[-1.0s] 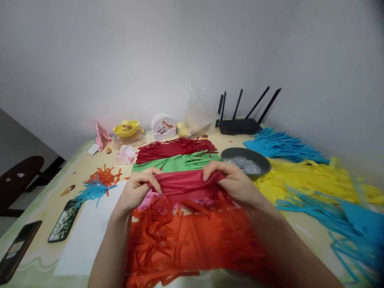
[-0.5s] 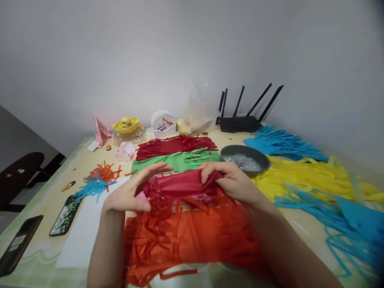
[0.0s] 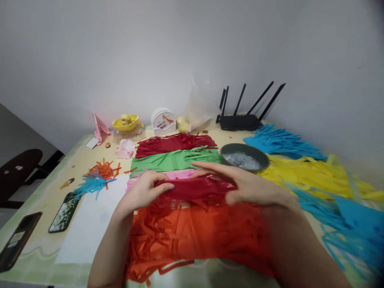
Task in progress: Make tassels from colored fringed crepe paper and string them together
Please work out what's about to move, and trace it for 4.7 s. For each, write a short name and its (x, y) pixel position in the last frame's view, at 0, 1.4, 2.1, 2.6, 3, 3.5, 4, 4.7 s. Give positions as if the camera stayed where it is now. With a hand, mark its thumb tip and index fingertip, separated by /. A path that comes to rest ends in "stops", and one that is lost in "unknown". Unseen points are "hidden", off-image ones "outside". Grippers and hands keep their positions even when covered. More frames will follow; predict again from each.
dark red fringed crepe paper sheet: (191, 189) (183, 176) (182, 174) (182, 175) (184, 174) (184, 174) (184, 188) (185, 190)
left hand: (174, 185)/(167, 195) (168, 178)/(161, 180) (166, 178)/(172, 176) (169, 178)/(161, 188) (168, 176)/(171, 176) (167, 180)/(173, 182) (178, 190)/(184, 192) (178, 184)/(187, 181)
right hand: (209, 200)/(190, 169) (200, 178)/(204, 182) (204, 175)/(196, 175) (199, 174)/(196, 172) (201, 172)/(199, 172) (201, 175)/(198, 175) (199, 189)/(187, 195) (188, 189)/(189, 194)

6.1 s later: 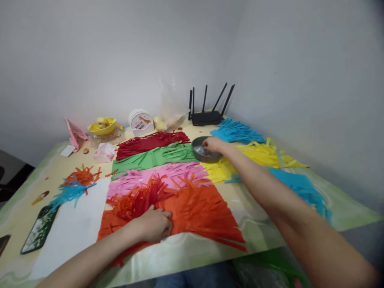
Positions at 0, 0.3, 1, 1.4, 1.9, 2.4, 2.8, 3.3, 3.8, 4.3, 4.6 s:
dark red fringed crepe paper sheet: (147, 200) (165, 193) (165, 177) (166, 177) (165, 177) (165, 180) (164, 181) (163, 180) (163, 178) stops
left hand: (169, 233)/(167, 238) (164, 192)/(168, 198) (164, 173)/(166, 176) (167, 173)/(168, 175) (166, 174)/(166, 176) (165, 177)/(167, 180) (166, 178)/(168, 183) (163, 175)/(165, 180) (163, 174)/(165, 181) (164, 173)/(162, 174) (163, 174)/(165, 174)
right hand: (201, 141)/(204, 144) (197, 142)/(198, 143) (168, 174)/(168, 172) (171, 171)/(172, 169) (167, 172)/(170, 176) (167, 173)/(170, 174) (167, 173)/(170, 176) (166, 174)/(166, 174) (165, 172)/(165, 173) stops

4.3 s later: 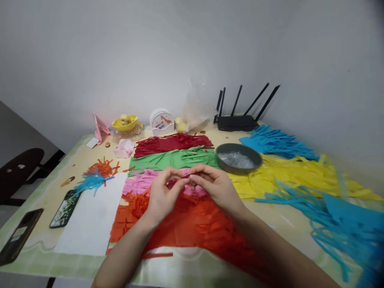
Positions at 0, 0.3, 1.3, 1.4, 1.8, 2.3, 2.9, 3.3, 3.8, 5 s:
dark red fringed crepe paper sheet: (186, 182) (186, 181) (192, 184) (192, 183) (195, 185) (66, 193) (93, 178) stops
pink fringed crepe paper sheet: (183, 172) (183, 172) (183, 172) (183, 172) (183, 172) (183, 172) (183, 172) (183, 172) (183, 172) (175, 183)
left hand: (186, 178)/(184, 178) (185, 179)/(187, 179) (193, 184)/(190, 180) (194, 185)/(192, 181) (196, 190)/(194, 193) (63, 189)/(68, 186) (106, 178)/(109, 174) (174, 206)/(179, 196) (168, 216)/(168, 203) (169, 177)/(172, 177)
right hand: (189, 177)/(188, 175) (191, 176)/(190, 176) (196, 178)/(193, 180) (196, 178)/(193, 181) (204, 179)/(202, 183) (236, 190)/(226, 181) (240, 186)/(235, 184) (183, 189)/(178, 187) (210, 187)/(204, 174) (175, 199)/(169, 192)

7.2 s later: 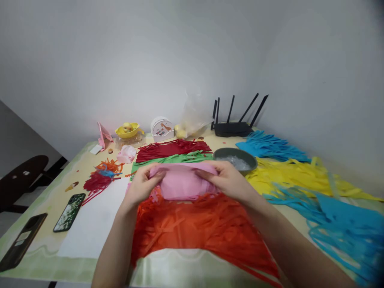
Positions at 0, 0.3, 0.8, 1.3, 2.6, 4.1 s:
left hand: (166, 173)/(168, 173) (164, 181)/(167, 187) (169, 187)/(163, 192) (170, 183)/(164, 188) (168, 180)/(166, 183) (168, 178)/(174, 177)
right hand: (196, 173)/(194, 176) (209, 179)/(200, 181) (207, 185)/(199, 186) (199, 178)/(200, 179) (202, 178)/(202, 179) (201, 176)/(195, 176)

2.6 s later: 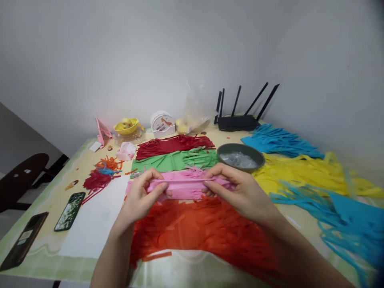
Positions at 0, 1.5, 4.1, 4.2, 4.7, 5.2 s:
pink fringed crepe paper sheet: (184, 182) (186, 178) (166, 183) (166, 184) (175, 185) (183, 189)
small clear plastic tassel ring: hidden hidden hidden hidden (200, 174) (186, 187)
left hand: (168, 183)/(165, 185) (167, 181)/(174, 179) (166, 169)/(168, 172) (166, 170)/(168, 174) (179, 180)/(179, 183) (182, 185)/(182, 189)
right hand: (205, 180)/(205, 182) (204, 179)/(197, 179) (232, 159)/(233, 155) (232, 158)/(234, 155) (199, 175)/(198, 174) (186, 188)/(185, 186)

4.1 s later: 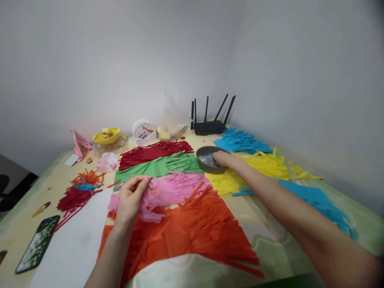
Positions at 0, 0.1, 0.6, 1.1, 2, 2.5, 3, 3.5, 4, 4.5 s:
pink fringed crepe paper sheet: (149, 192) (149, 194) (153, 197) (159, 199) (163, 193) (163, 195) (163, 195) (162, 196) (165, 196) (166, 194)
small clear plastic tassel ring: hidden hidden (180, 179) (167, 194) (167, 190) (168, 191) stops
left hand: (148, 178)/(151, 181) (148, 179)/(151, 183) (161, 188)/(162, 190) (163, 192)/(164, 196) (165, 192)/(167, 194) (168, 193)/(165, 191) (166, 194)/(168, 196) (165, 197)/(166, 198) (164, 197)/(167, 197) (170, 196)/(167, 192)
right hand: (208, 162)/(209, 158) (208, 160)/(210, 157) (179, 180)/(179, 179) (167, 195)/(167, 193) (169, 190)/(169, 191) (170, 190)/(169, 190) (168, 193)/(169, 192) stops

